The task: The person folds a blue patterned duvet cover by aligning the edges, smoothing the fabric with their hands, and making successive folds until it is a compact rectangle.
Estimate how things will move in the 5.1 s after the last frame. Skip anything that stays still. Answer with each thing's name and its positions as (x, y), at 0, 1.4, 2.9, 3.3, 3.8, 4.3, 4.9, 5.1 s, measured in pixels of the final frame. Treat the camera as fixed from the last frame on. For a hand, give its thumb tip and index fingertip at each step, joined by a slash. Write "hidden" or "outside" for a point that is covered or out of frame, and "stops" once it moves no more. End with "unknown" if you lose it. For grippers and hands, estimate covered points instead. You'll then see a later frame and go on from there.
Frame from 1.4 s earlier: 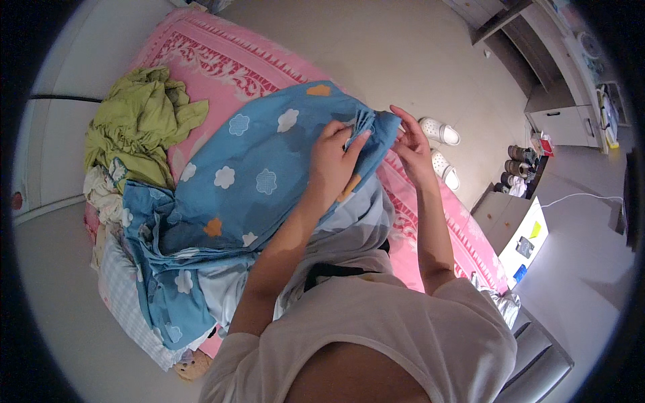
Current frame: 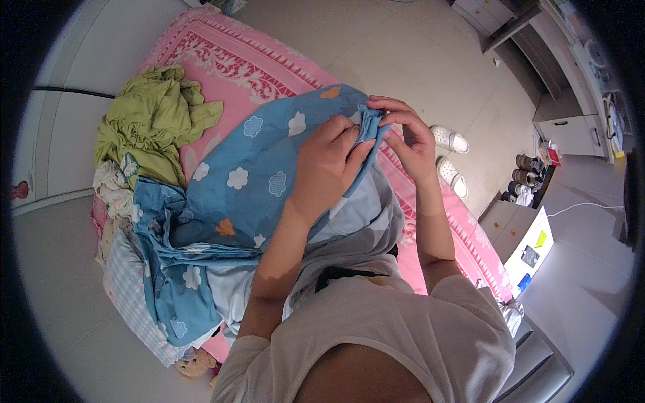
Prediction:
blue cloud-patterned duvet cover: (262, 181) (223, 198) (203, 206) (165, 166) (151, 151) (187, 252) (236, 191) (236, 185)
left hand: (369, 146)/(360, 137) (275, 202)/(267, 191) (183, 222)/(179, 224) (121, 218)/(117, 221) (91, 180)/(91, 182) (282, 209)/(253, 171) (216, 229)/(198, 213) (212, 230)/(200, 214)
right hand: (381, 135)/(379, 122) (349, 54)/(346, 51) (396, 7)/(387, 17) outside outside (270, 187)/(279, 172) (354, 134)/(353, 113) (371, 108)/(365, 100)

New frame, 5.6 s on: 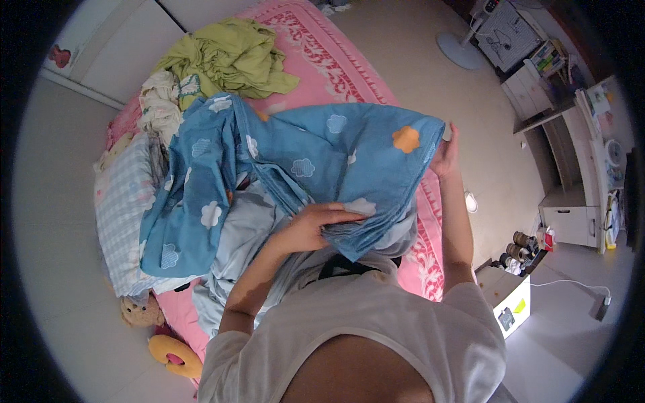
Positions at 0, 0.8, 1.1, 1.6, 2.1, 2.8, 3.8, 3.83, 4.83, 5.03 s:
blue cloud-patterned duvet cover: (302, 156) (313, 174) (312, 174) (307, 174) (329, 158) (313, 171) (338, 172) (339, 172) (331, 188) (325, 191)
left hand: (341, 240)/(351, 223) (364, 237)/(378, 206) (289, 215)/(307, 185) (282, 186)/(295, 181) (320, 195)/(329, 168) (297, 172)/(294, 161) (304, 159)/(299, 146) (301, 158)/(296, 145) (303, 249)/(327, 242) (300, 248)/(328, 239)
right hand: (442, 122)/(421, 121) (429, 195)/(425, 201) (419, 226)/(414, 231) (486, 207)/(482, 202) (475, 210)/(470, 210) (393, 205)/(404, 190) (438, 226)/(449, 211) (438, 228)/(448, 212) (474, 226)/(469, 213) (458, 223)/(448, 211)

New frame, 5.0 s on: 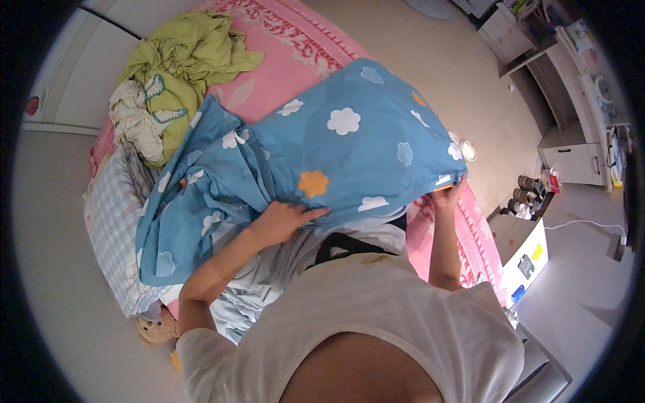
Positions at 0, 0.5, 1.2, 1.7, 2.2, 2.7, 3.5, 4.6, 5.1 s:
blue cloud-patterned duvet cover: (312, 159) (321, 167) (326, 167) (331, 152) (328, 154) (323, 145) (301, 175) (306, 162) (331, 154)
left hand: (296, 224)/(323, 208) (298, 246)/(323, 232) (302, 118)/(289, 108) (274, 94)/(267, 94) (264, 104)/(249, 109) (392, 188)/(407, 161) (277, 144)/(269, 129) (319, 76)/(305, 67) (362, 33)/(356, 38)
right hand: (461, 171)/(448, 161) (463, 192)/(466, 184) (439, 127)/(442, 134) (458, 115)/(451, 120) (459, 128)/(454, 130) (503, 118)/(486, 96) (381, 124)/(379, 107) (378, 167)/(390, 148) (426, 157)/(426, 145)

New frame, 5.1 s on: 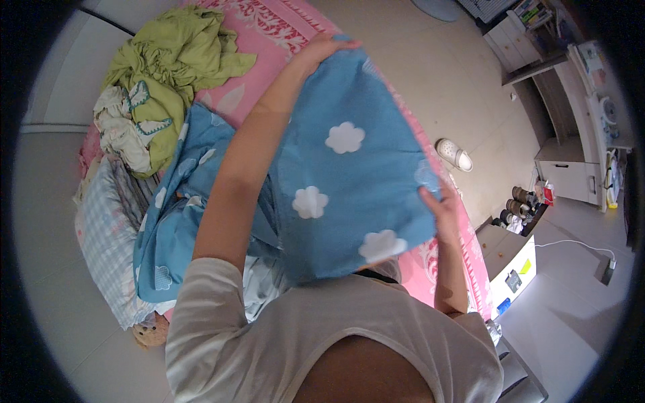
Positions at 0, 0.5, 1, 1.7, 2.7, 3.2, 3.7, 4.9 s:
blue cloud-patterned duvet cover: (322, 181) (370, 179) (363, 176) (362, 171) (371, 169) (367, 175) (363, 175) (362, 183)
left hand: (362, 44)/(355, 47) (453, 91)/(454, 54) (393, 115)/(409, 105) (406, 112)/(426, 108) (399, 110)/(408, 106) (403, 108)/(410, 103) (404, 114)/(408, 112) (406, 111)/(412, 103)
right hand: (422, 192)/(423, 175) (493, 191)/(486, 190) (458, 169)/(464, 159) (417, 190)/(425, 179) (410, 184)/(411, 180) (410, 182)/(410, 179) stops

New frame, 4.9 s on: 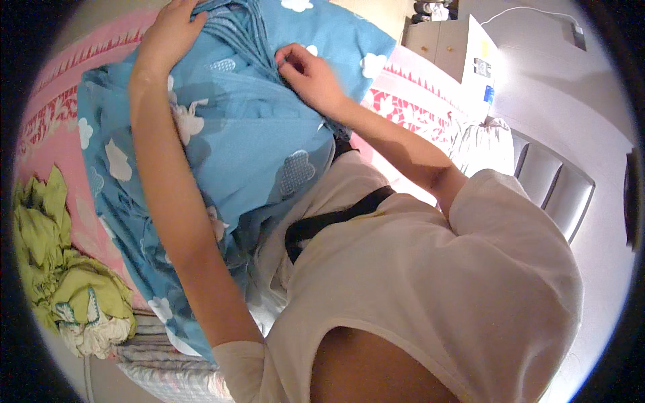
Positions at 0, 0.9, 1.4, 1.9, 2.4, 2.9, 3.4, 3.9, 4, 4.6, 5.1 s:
blue cloud-patterned duvet cover: (237, 131) (238, 128) (227, 123) (216, 117) (205, 126) (203, 131) (202, 130) (212, 129) stops
left hand: (200, 12)/outside (196, 15)/outside (180, 15)/(188, 4) (163, 4)/outside outside outside/(157, 2) outside (157, 16)/(160, 5) (157, 15)/(159, 4) (162, 8)/(166, 1) (177, 22)/(184, 7)
right hand: (280, 68)/(280, 61) (278, 68)/(279, 63) (269, 32)/(270, 12) (225, 21)/(225, 15) outside outside outside (291, 67)/(290, 47) (306, 69)/(310, 56) (303, 76)/(311, 73) (240, 39)/(241, 27)

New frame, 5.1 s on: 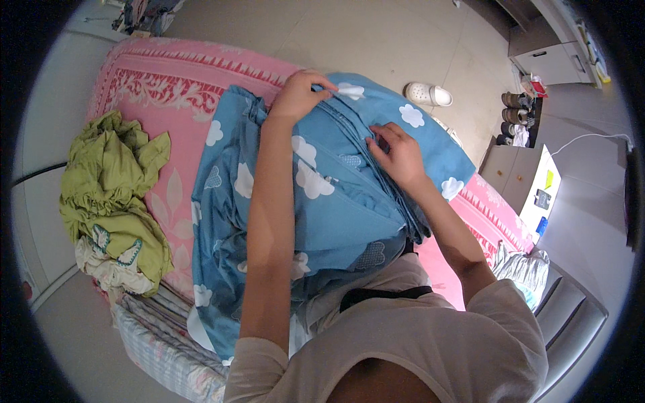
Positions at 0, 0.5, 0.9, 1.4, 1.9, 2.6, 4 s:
left hand: (327, 98)/(335, 88) (307, 114)/(315, 104) (303, 93)/(310, 84) (311, 90)/(320, 78) (304, 79)/(305, 71) (311, 87)/(309, 75) (274, 77)/(271, 68)
right hand: (370, 142)/(373, 131) (373, 156)/(369, 142) (378, 176)/(371, 155) (384, 180)/(383, 155) (415, 222)/(421, 201) (412, 220)/(418, 199) (396, 222)/(403, 204)

